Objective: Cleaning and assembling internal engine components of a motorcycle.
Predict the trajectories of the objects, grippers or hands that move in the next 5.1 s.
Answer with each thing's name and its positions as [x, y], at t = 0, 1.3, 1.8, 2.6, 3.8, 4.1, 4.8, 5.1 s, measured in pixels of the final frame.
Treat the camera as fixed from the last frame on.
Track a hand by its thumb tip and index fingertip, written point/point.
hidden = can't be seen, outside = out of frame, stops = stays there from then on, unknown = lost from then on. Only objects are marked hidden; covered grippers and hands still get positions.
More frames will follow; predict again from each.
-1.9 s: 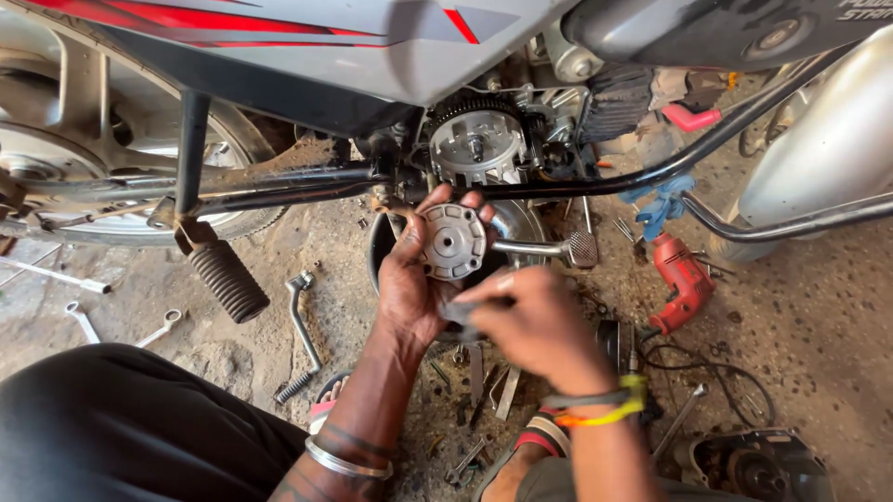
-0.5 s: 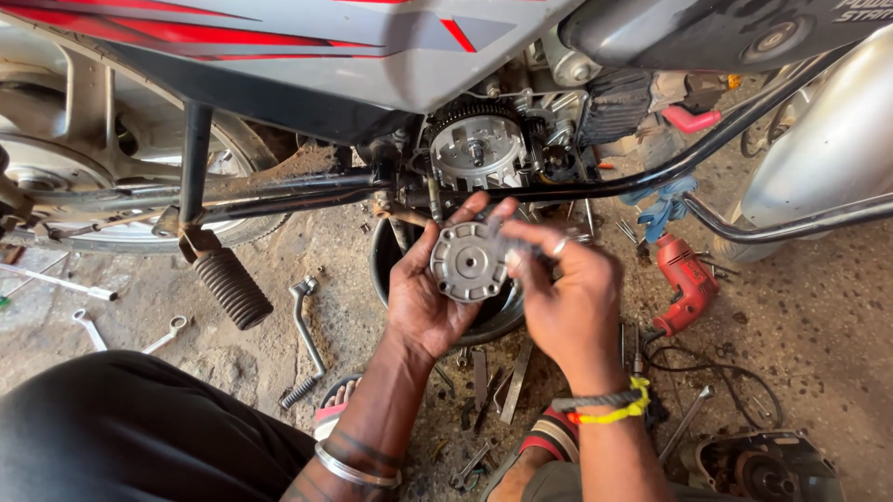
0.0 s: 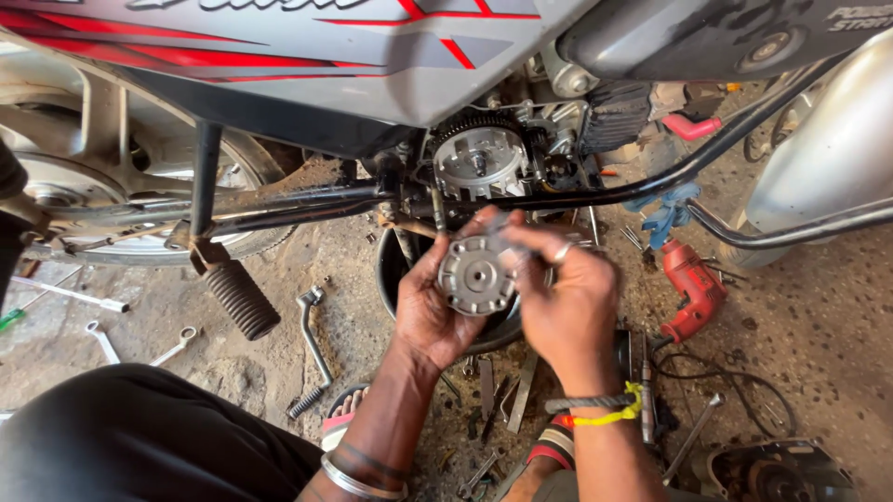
small round ribbed silver cover plate: [477, 275] [451, 265] [437, 267] [428, 259] [455, 266] [463, 268] stops
dark grey scouring pad: [507, 248] [500, 244] [473, 302] [456, 321] [466, 256] [486, 259] [490, 268] [476, 266]
left hand: [440, 235]/[491, 215] [409, 229]/[457, 202] [405, 232]/[440, 211] [394, 226]/[429, 204] [382, 220]/[475, 198] [392, 220]/[486, 205] [386, 226]/[483, 208] [395, 230]/[488, 215]
right hand: [485, 270]/[476, 252] [519, 249]/[494, 212] [483, 305]/[467, 291] [474, 314]/[455, 300] [461, 267]/[472, 236] [478, 259]/[481, 237] [467, 254]/[467, 234] [471, 258]/[470, 243]

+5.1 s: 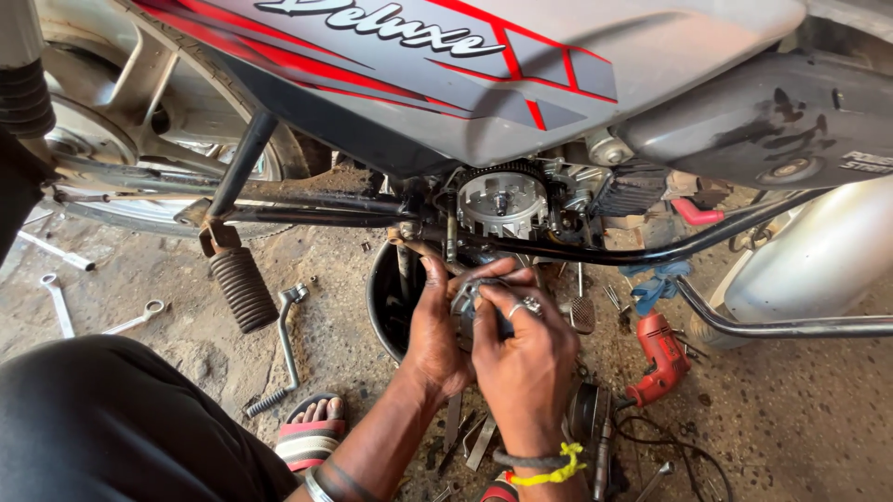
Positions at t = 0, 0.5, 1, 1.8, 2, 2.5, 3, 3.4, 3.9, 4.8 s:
small round ribbed silver cover plate: [484, 311] [476, 308] [486, 316] [477, 310] [482, 308] [483, 304] [470, 306] [467, 296] [466, 294] [669, 405]
dark grey scouring pad: [497, 310] [563, 314] [534, 313] [568, 300] [528, 310] [502, 321] [477, 332] [457, 340] [569, 363] [664, 459]
left hand: [423, 257]/[513, 262] [399, 252]/[499, 249] [421, 253]/[517, 264] [402, 252]/[501, 254] [406, 253]/[501, 251] [422, 264]/[504, 269] [390, 251]/[481, 247] [390, 248]/[482, 245] [386, 245]/[480, 234] [545, 284]/[595, 292]
right hand: [493, 301]/[496, 286] [540, 311]/[541, 297] [515, 297]/[521, 286] [571, 300]/[587, 272] [517, 307]/[525, 282] [459, 322]/[448, 304] [537, 314]/[516, 283] [468, 366]/[459, 337] [586, 341]/[585, 317] [678, 429]/[687, 436]

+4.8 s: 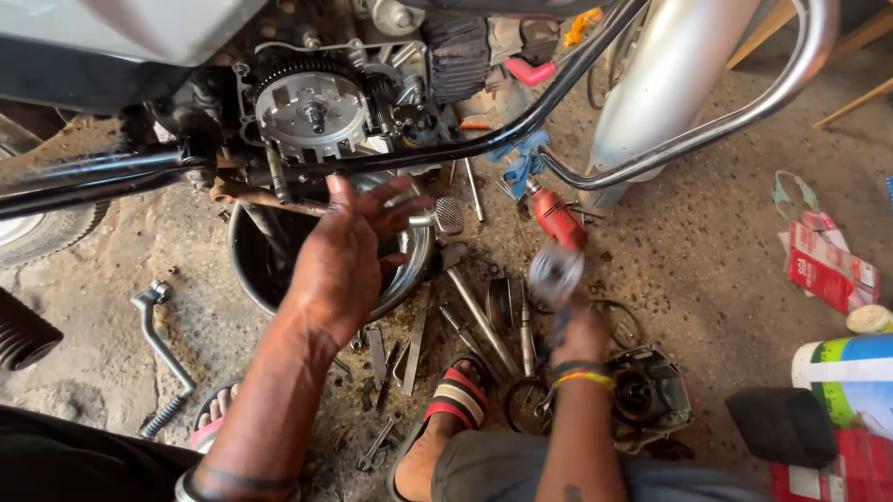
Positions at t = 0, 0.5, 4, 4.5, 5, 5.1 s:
small round ribbed silver cover plate: [555, 273] [495, 303] [449, 281] stops
dark grey scouring pad: [561, 323] hidden hidden hidden hidden [270, 275]
large round steel oil filter rotor: [632, 395] [632, 395] [628, 383] [631, 387] [666, 369] [659, 344]
left hand: [328, 178]/[412, 176] [373, 216]/[419, 234] unknown
right hand: [567, 293]/[576, 296] [504, 303]/[519, 303] [625, 393]/[641, 381] [631, 393]/[643, 392] [690, 385]/[685, 361] [693, 359]/[675, 327]

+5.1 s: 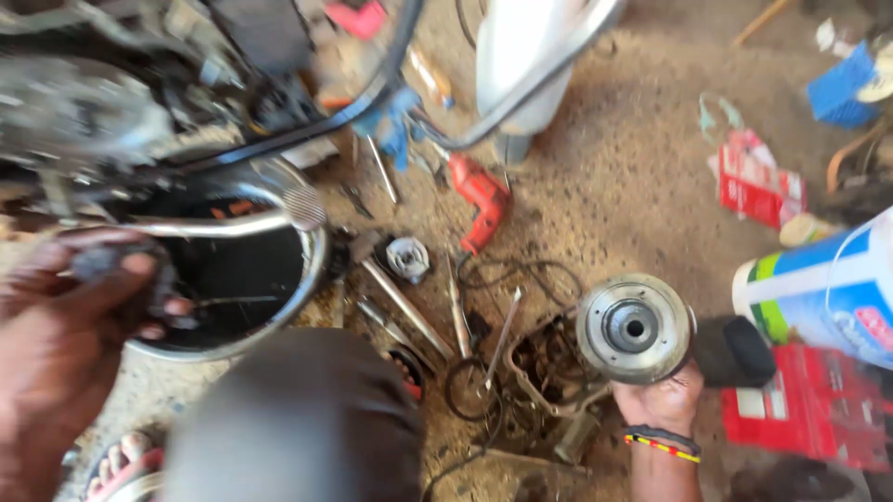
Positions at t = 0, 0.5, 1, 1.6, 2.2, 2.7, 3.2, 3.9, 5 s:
dark grey scouring pad: [119, 276] outside hidden hidden [154, 123] outside outside outside [91, 253]
large round steel oil filter rotor: [633, 329] [503, 157] [251, 230] [143, 262] outside outside outside [5, 245] [71, 248]
left hand: [128, 265]/[117, 259] outside [20, 203]/[63, 182] outside/[26, 209] outside outside outside outside/[0, 182] outside/[59, 226]
right hand: [678, 344]/[659, 305] [633, 49]/[550, 18] [332, 233]/[303, 216] [270, 211]/[262, 178] [140, 140]/[147, 105] outside outside outside [20, 337]/outside

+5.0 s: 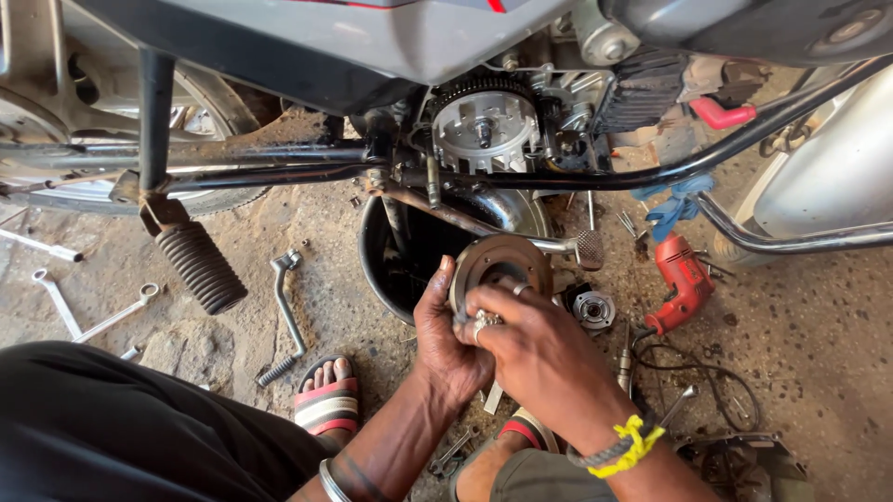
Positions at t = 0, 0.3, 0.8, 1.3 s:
dark grey scouring pad: [553, 298] [547, 312] [533, 275] [481, 316]
large round steel oil filter rotor: [501, 282] [493, 283] [497, 291] [465, 282]
left hand: [444, 261]/[495, 265] [433, 253]/[492, 245] [437, 256]/[501, 250] [411, 260]/[466, 251]
right hand: [498, 339]/[468, 335] [582, 331]/[543, 331] [547, 287]/[526, 272] [493, 326]/[488, 310]

